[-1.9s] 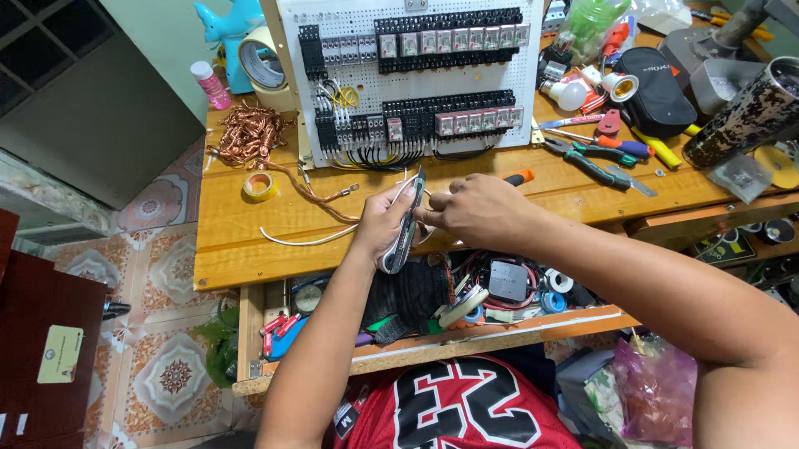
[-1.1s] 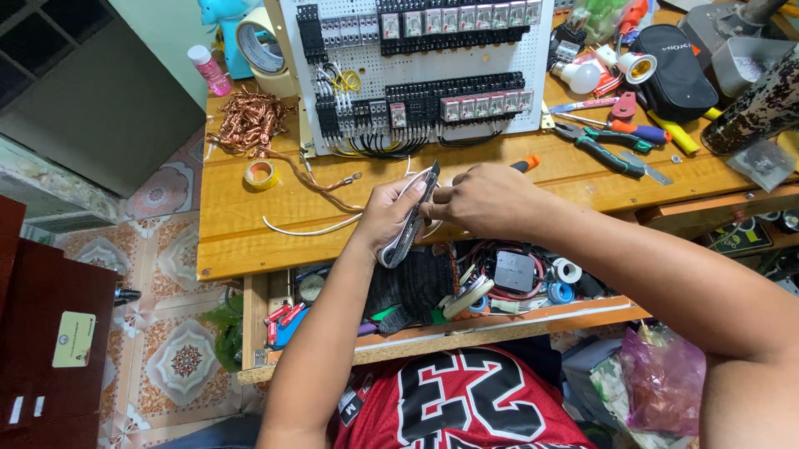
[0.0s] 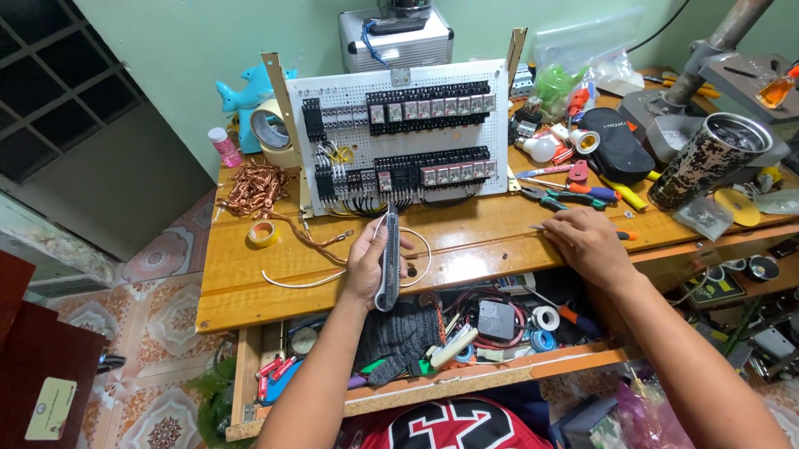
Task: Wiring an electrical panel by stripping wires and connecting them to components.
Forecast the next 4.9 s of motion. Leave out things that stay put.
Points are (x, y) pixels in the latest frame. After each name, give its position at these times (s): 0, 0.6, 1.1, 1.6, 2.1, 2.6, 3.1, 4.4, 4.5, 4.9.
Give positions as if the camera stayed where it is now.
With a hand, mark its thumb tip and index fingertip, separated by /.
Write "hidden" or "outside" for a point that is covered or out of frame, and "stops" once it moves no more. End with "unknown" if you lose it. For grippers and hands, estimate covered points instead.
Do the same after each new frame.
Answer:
white and grey utility knife: (390, 259) (401, 266) (402, 255) (451, 239) (424, 247) (417, 248) stops
short white wire: (428, 253) (428, 248) (384, 221) (415, 242) (407, 227) (405, 233) (403, 229) (408, 319) stops
left hand: (384, 230)/(395, 218) (399, 236)/(391, 231) (374, 234)/(381, 230) (380, 227)/(381, 224) (401, 233)/(400, 233) (399, 235)/(397, 234) (394, 235)/(394, 233) (397, 234)/(399, 238) stops
right hand: (545, 232)/(545, 226) (433, 261)/(428, 227) (388, 273)/(393, 209) (434, 243)/(427, 212) (425, 242)/(409, 221) (411, 242)/(397, 225) (410, 246)/(397, 230) (408, 252)/(399, 231) stops

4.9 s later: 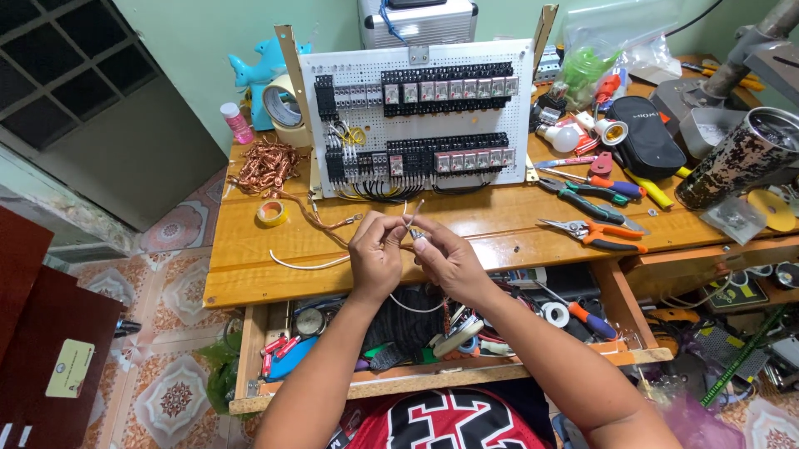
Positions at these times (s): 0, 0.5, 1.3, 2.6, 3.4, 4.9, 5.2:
short white wire: (413, 309) (412, 315) (351, 289) (412, 225) (414, 225) (424, 219) (426, 220)

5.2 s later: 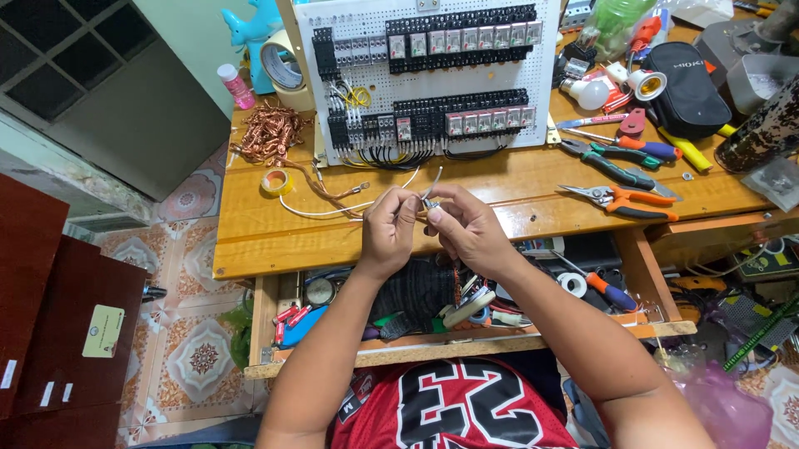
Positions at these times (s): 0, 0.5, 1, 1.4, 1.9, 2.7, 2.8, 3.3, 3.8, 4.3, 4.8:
white and grey utility knife: (432, 210) (434, 213) (435, 212) (434, 214) (488, 200) (496, 197) stops
short white wire: (433, 186) (433, 277) (428, 278) (425, 281) (420, 269) (395, 370) (363, 396) (424, 379) (256, 420) (172, 415) (160, 374)
left hand: (411, 194)/(419, 209) (411, 197)/(417, 213) (410, 197)/(420, 222) (407, 194)/(416, 217) (401, 182)/(410, 196) (444, 295)/(425, 319) (438, 300)/(421, 324) (432, 386)/(421, 389) (299, 373)/(305, 377) (97, 366)/(94, 347) (109, 389)/(103, 384)
right hand: (434, 212)/(425, 193) (434, 218)/(423, 193) (434, 217)/(424, 195) (433, 219)/(423, 191) (458, 215)/(461, 199) (427, 312)/(463, 329) (420, 319)/(459, 339) (434, 386)/(472, 380) (455, 378)/(509, 365) (378, 210)/(390, 216) (223, 210)/(213, 218)

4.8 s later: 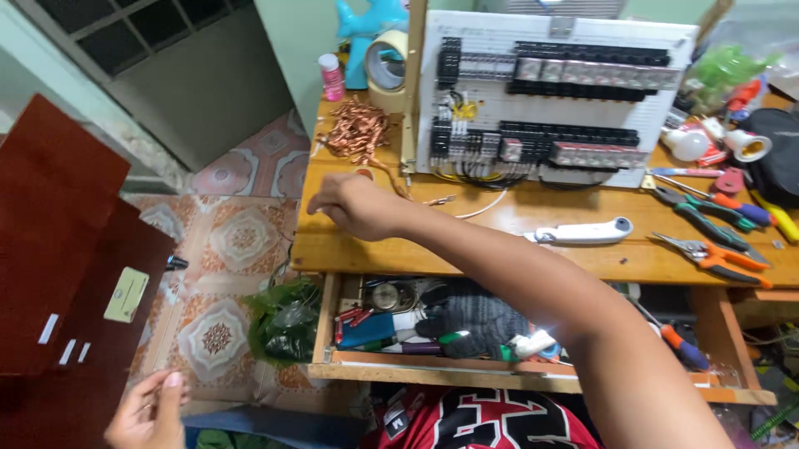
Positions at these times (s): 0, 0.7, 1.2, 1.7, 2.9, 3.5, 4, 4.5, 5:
short white wire: (243, 367) (240, 298) (481, 307) (536, 222) (490, 292) (489, 241) (506, 236) stops
left hand: (175, 374)/(168, 368) (281, 314)/(281, 307) (502, 259)/(498, 246) (472, 249)/(470, 245) (543, 218)/(541, 212) (598, 245)/(603, 238) (612, 247)/(611, 250) (608, 249)/(605, 256) (594, 250)/(598, 256)
right hand: (325, 207)/(311, 213) (333, 274)/(306, 249) (508, 257)/(510, 247) (615, 187)/(613, 194) (594, 216)/(606, 182) (641, 239)/(640, 234) (653, 246)/(652, 240) (641, 260)/(642, 261) (629, 240)/(630, 238)

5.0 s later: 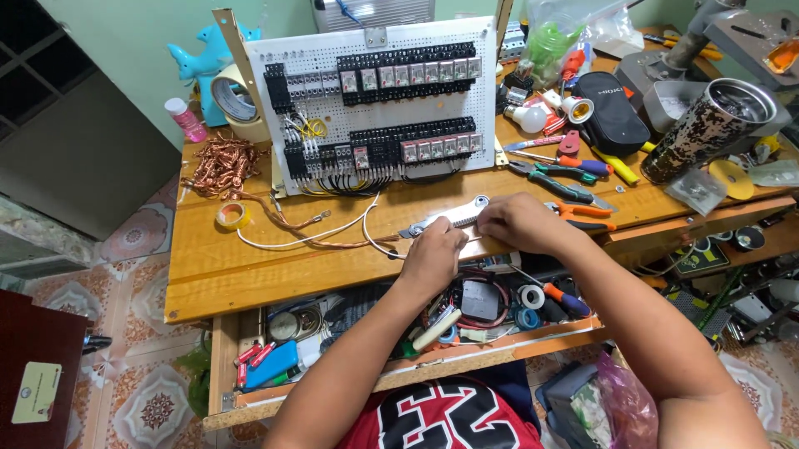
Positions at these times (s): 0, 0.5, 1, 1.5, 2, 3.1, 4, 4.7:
short white wire: (378, 247) (379, 248) (379, 250) (379, 249) (379, 248) (385, 252) (407, 254) (400, 256)
left hand: (456, 244)/(461, 249) (455, 244)/(462, 248) (456, 243)/(463, 246) (457, 244)/(463, 246) (458, 242)/(463, 244) (455, 244)/(456, 240) (331, 268)/(332, 267) (318, 267)/(320, 269)
right hand: (480, 230)/(482, 228) (498, 242)/(501, 241) (488, 240)/(498, 244) (484, 235)/(490, 233) (484, 236)/(487, 227) (489, 236)/(498, 234) stops

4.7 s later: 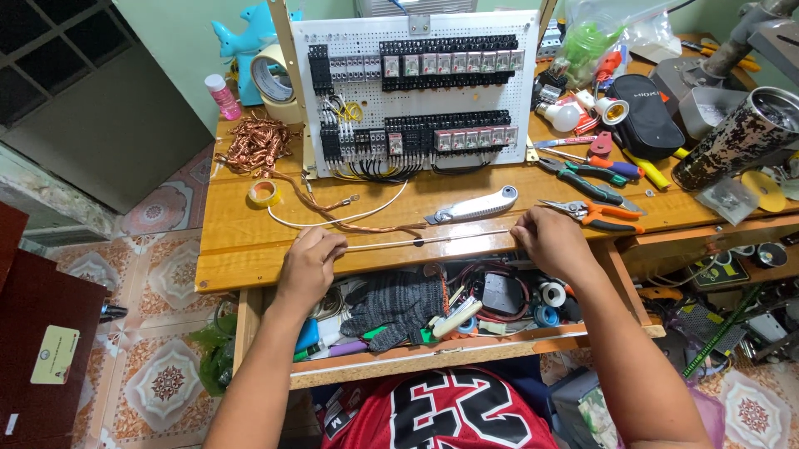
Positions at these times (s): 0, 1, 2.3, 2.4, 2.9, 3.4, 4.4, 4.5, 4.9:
white and grey utility knife: (474, 206) (474, 206) (464, 203) (451, 211) (379, 249) (377, 258) (368, 249) stops
short white wire: (427, 241) (425, 241) (415, 241) stops
right hand: (516, 231)/(522, 230) (518, 233)/(521, 231) (467, 217)/(454, 190) (452, 221)/(433, 198) (372, 258)/(362, 243) (366, 269)/(359, 257) (369, 252)/(354, 245) stops

